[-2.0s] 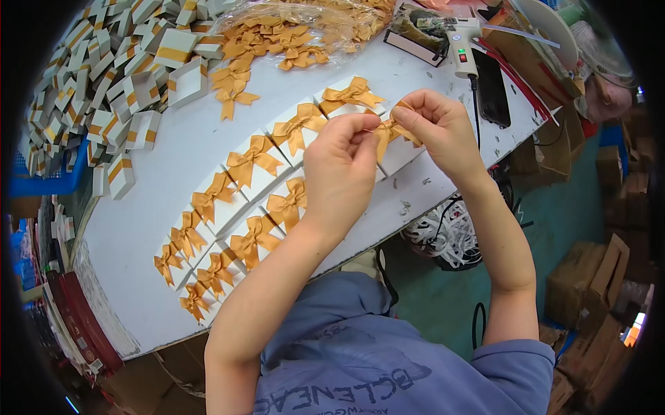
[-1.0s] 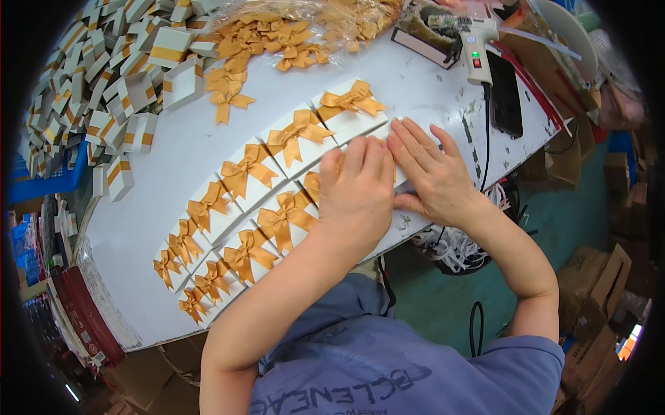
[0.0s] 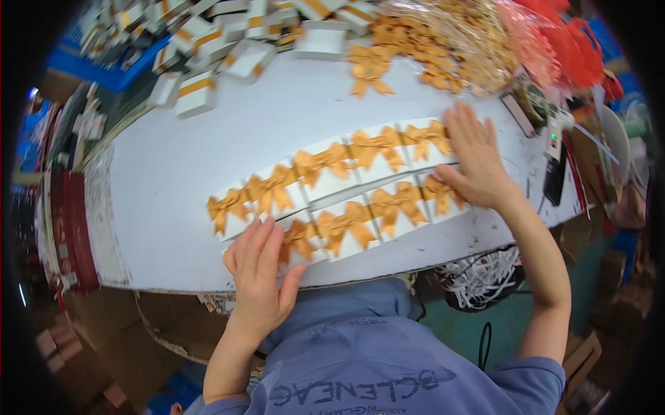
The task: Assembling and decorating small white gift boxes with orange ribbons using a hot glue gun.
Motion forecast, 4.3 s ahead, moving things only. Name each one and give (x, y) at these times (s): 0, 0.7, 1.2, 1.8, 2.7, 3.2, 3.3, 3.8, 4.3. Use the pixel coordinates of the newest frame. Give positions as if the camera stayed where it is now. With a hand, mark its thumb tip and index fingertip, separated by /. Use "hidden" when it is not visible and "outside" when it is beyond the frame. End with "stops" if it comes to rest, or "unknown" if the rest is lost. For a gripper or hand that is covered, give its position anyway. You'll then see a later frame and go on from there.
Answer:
white box with orange bow: (230, 213) (224, 212) (241, 210) (100, 215) (107, 212) stops
white box with orange bow: (275, 191) (275, 191) (275, 191) (275, 191) (274, 187) (270, 186) (267, 184) (221, 182) (221, 182)
white box with orange bow: (298, 241) (280, 241) stops
left hand: (291, 265)/(273, 225) (286, 222)/(249, 178) (242, 225)/(226, 191) (122, 168)/(100, 157) (340, 237)/(316, 189) (334, 240)/(309, 183) (337, 235)/(301, 169) (402, 216)/(386, 149) (425, 235)/(418, 170)
right hand: (430, 169)/(444, 112) (301, 234)/(286, 171) (285, 257)/(261, 202) (356, 160)/(353, 83) (300, 175)/(301, 163) unknown

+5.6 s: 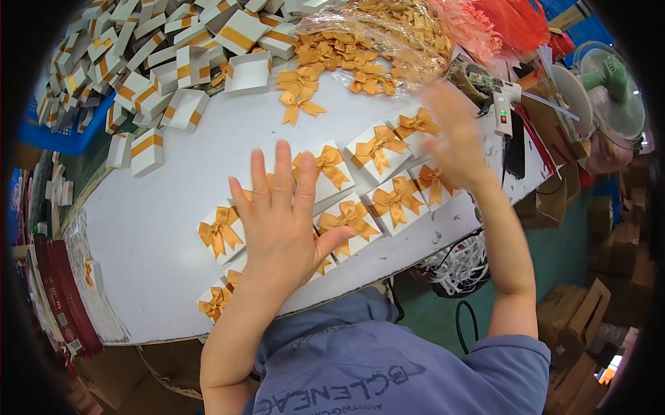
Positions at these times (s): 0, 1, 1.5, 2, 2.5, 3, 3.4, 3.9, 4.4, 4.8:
white box with orange bow: (223, 232) (223, 232) (223, 232) (223, 232) (223, 232) (186, 226) (177, 243) hidden hidden hidden
white box with orange bow: (265, 195) (226, 210) (226, 210) (226, 210) (226, 210) (226, 210) (209, 221) hidden hidden hidden
white box with orange bow: (322, 171) (322, 171) (322, 171) (322, 171) (322, 171) (322, 171) (248, 200) hidden hidden hidden
white box with orange bow: (378, 149) (328, 179) (331, 178) (333, 180) (333, 180) (334, 175) (299, 184) hidden hidden hidden
white box with orange bow: (418, 128) (373, 165) (384, 162) (384, 162) (384, 162) (392, 157) (340, 161) hidden hidden hidden
white box with orange bow: (216, 303) (216, 303) (216, 303) (216, 303) (216, 303) (216, 303) (216, 303) (114, 363) hidden hidden
white box with orange bow: (348, 224) (348, 224) (348, 224) (348, 224) (287, 252) (280, 257) (280, 257) hidden hidden hidden
white box with orange stripe: hidden hidden hidden hidden hidden hidden hidden hidden (110, 156) (138, 195)
white box with orange stripe: hidden hidden hidden hidden hidden hidden (160, 126) (160, 126) (155, 121) (193, 139)
left hand: (347, 231)/(308, 162) (389, 255)/(376, 200) (388, 254)/(375, 196) (319, 314)/(306, 279) (343, 313)/(333, 274) (234, 247)/(201, 210) (226, 261)/(197, 228) (140, 337)/(125, 325) (135, 172)/(127, 163) (127, 202)/(142, 201)
right hand: (427, 131)/(431, 94) (360, 171)/(358, 157) (588, 128)/(585, 148) (419, 182)/(412, 155) (410, 275)/(423, 271) (351, 211)/(344, 163) (356, 180)/(350, 139) (202, 348)/(177, 319) (206, 148)/(200, 131) (223, 100)/(223, 102)

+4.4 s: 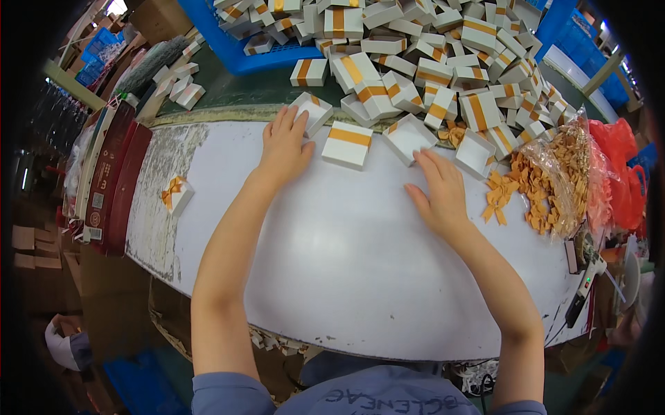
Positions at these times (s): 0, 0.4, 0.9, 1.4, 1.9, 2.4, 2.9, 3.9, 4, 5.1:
white box with orange stripe: (310, 112) (323, 176) (316, 258) (316, 258) (316, 258) (319, 279) (387, 309) stops
white box with orange stripe: (347, 145) (347, 145) (347, 145) (388, 219) (380, 274) (395, 275) (435, 299) (435, 299) (435, 299) (432, 308)
white box with orange stripe: (409, 138) (422, 178) (441, 193) (441, 193) (441, 193) (441, 193) (441, 193) (441, 193) (441, 193) (466, 308)
white box with orange stripe: hidden (361, 110) (356, 128) (253, 229) (260, 232) (279, 257) (347, 299) (347, 299) (347, 299) (343, 303)
white box with orange stripe: hidden (377, 99) (366, 109) (383, 172) (383, 172) (383, 172) (383, 172) (317, 179) (323, 184) (261, 287)
white box with orange stripe: hidden hidden (423, 152) (423, 152) (423, 152) (423, 152) (423, 152) (364, 190) (362, 191) (290, 292)
left hand: (307, 141)/(304, 127) (294, 167)/(306, 176) (349, 138)/(342, 131) (232, 233)/(253, 239) (269, 249)/(260, 215) (292, 299)/(305, 245) (371, 303)/(370, 246) (330, 200)/(324, 150) (334, 207)/(334, 156) (280, 318)/(278, 269)
right hand: (410, 185)/(418, 169) (445, 157)/(439, 155) (380, 133)/(383, 107) (401, 240)/(397, 208) (367, 293)/(356, 245) (404, 300)/(384, 254) (443, 269)/(445, 221) (367, 185)/(372, 157) (366, 189)/(370, 158) (448, 331)/(449, 284)

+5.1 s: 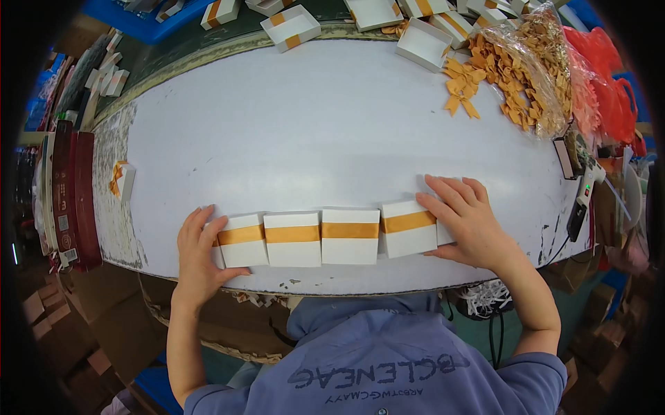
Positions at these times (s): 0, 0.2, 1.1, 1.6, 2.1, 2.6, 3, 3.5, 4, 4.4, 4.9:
white box with orange stripe: (350, 237) (366, 229) (413, 228) stops
white box with orange stripe: (408, 228) (420, 228) (462, 222) stops
white box with orange stripe: (449, 223) (458, 223) (495, 217) stops
white box with orange stripe: (293, 240) (310, 235) (357, 237) stops
white box with orange stripe: (213, 245) (225, 243) (250, 251) stops
white box with orange stripe: (243, 242) (258, 239) (299, 243) stops
white box with orange stripe: (291, 28) (291, 28) (296, 36) (285, 96) (243, 119) (260, 130) (348, 126) (375, 139) stops
white box with orange stripe: (424, 44) (424, 44) (395, 91) (403, 72) (403, 72) (394, 120) (460, 141) (481, 141) stops
white box with orange stripe: (374, 11) (374, 11) (374, 11) (330, 41) (296, 106) (300, 128) (416, 140) (433, 139) stops
white box with orange stripe: hidden hidden hidden outside outside outside outside outside (373, 6) (335, 58) (260, 126)
white box with orange stripe: hidden hidden outside outside outside outside outside outside (409, 7) (387, 25) (301, 76)
left hand: (245, 273)/(224, 220) (261, 272)/(241, 218) (281, 44)/(282, 44) (294, 131)/(276, 80) (258, 151)/(258, 84) (291, 170)/(288, 105) (389, 191)/(399, 113) (375, 18)/outside (374, 28)/outside (331, 94)/(318, 41) (291, 155)/(249, 94)
right hand: (435, 253)/(422, 196) (443, 254)/(432, 200) (400, 82)/(401, 77) (340, 19)/(338, 32) (318, 102)/(308, 56) (404, 147)/(391, 93) (463, 165)/(454, 117) (391, 12)/outside outside/(431, 2) (387, 31)/(405, 18) (313, 77)/(330, 52)

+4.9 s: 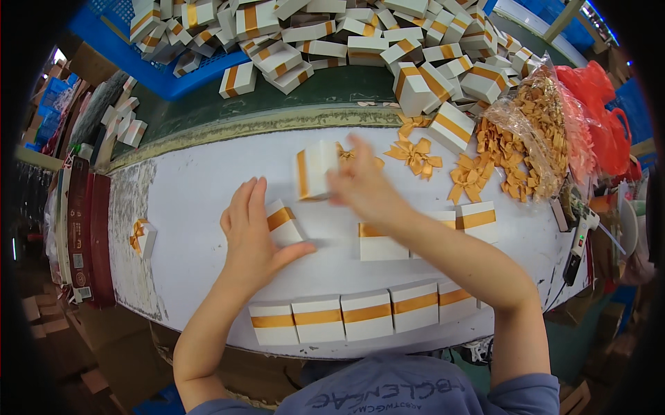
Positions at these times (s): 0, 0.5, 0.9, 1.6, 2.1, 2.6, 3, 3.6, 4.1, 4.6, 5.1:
white box with orange stripe: (489, 284) (489, 284) (489, 284) (487, 288) (483, 283) (521, 273) stops
white box with orange stripe: (318, 320) (318, 320) (318, 320) (318, 320) (331, 332) (376, 315) stops
white box with orange stripe: (283, 224) (243, 243) (254, 247) (269, 276) (305, 280) (322, 277) (306, 273) (308, 263) (305, 266) (304, 269) (320, 274)
white box with orange stripe: (316, 170) (305, 237) (306, 241) (302, 268) hidden hidden hidden hidden hidden hidden hidden
white box with orange stripe: (434, 85) (413, 91) (512, 216) (485, 248) (514, 235) stops
hot glue gun: (583, 224) (583, 224) (583, 224) (583, 224) (583, 224) (582, 222) (582, 212) (587, 232) (587, 251) (572, 277) (469, 302)
left hand: (309, 245)/(269, 188) (308, 261)/(306, 208) (300, 266)/(313, 216) (288, 304)/(284, 251) (315, 310)/(302, 278) (315, 300)/(291, 259) (308, 289)/(286, 249) (317, 281)/(278, 224) (291, 294)/(297, 240) (313, 304)/(293, 265) (326, 294)/(292, 249)
right hand: (328, 174)/(341, 142) (430, 97)/(436, 69) (525, 213)/(530, 198) (497, 250)/(503, 229) (478, 279)/(492, 243) (579, 222)/(575, 225) (572, 223)/(576, 220) (575, 245)/(584, 239) (564, 260)/(570, 257) (552, 288)/(556, 283) (467, 340)/(448, 316)

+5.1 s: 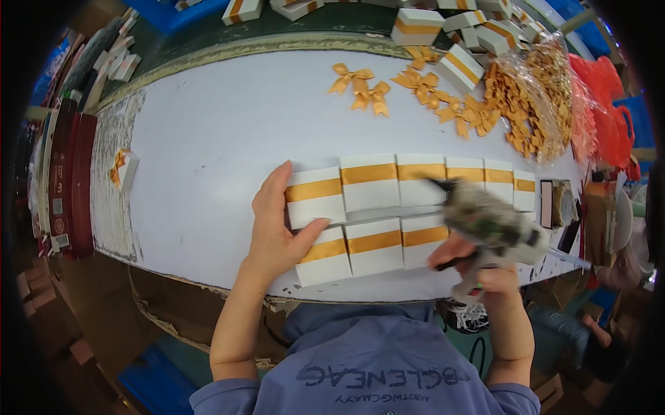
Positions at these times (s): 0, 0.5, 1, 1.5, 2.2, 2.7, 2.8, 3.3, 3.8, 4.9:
hot glue gun: (490, 224) (376, 217) (446, 194) (477, 205) (524, 212) (545, 220) (536, 219) (557, 227) (565, 232) (432, 281)
left hand: (319, 223)/(287, 166) (330, 228)/(290, 169) (340, 251)/(323, 211) (383, 270)/(375, 231) (439, 273)/(438, 231) (466, 269)/(473, 227) (468, 266)/(477, 226) (492, 269)/(505, 230) (460, 304)/(464, 277) (369, 302)/(360, 291)
right hand: (481, 279)/(459, 250) (385, 255)/(389, 238) (458, 242)/(437, 232) (466, 257)/(449, 239) (508, 248)/(494, 233) (527, 246)/(516, 234) (518, 242)/(511, 234) (544, 245)/(532, 240) (563, 267)/(542, 257) (420, 305)/(422, 292)

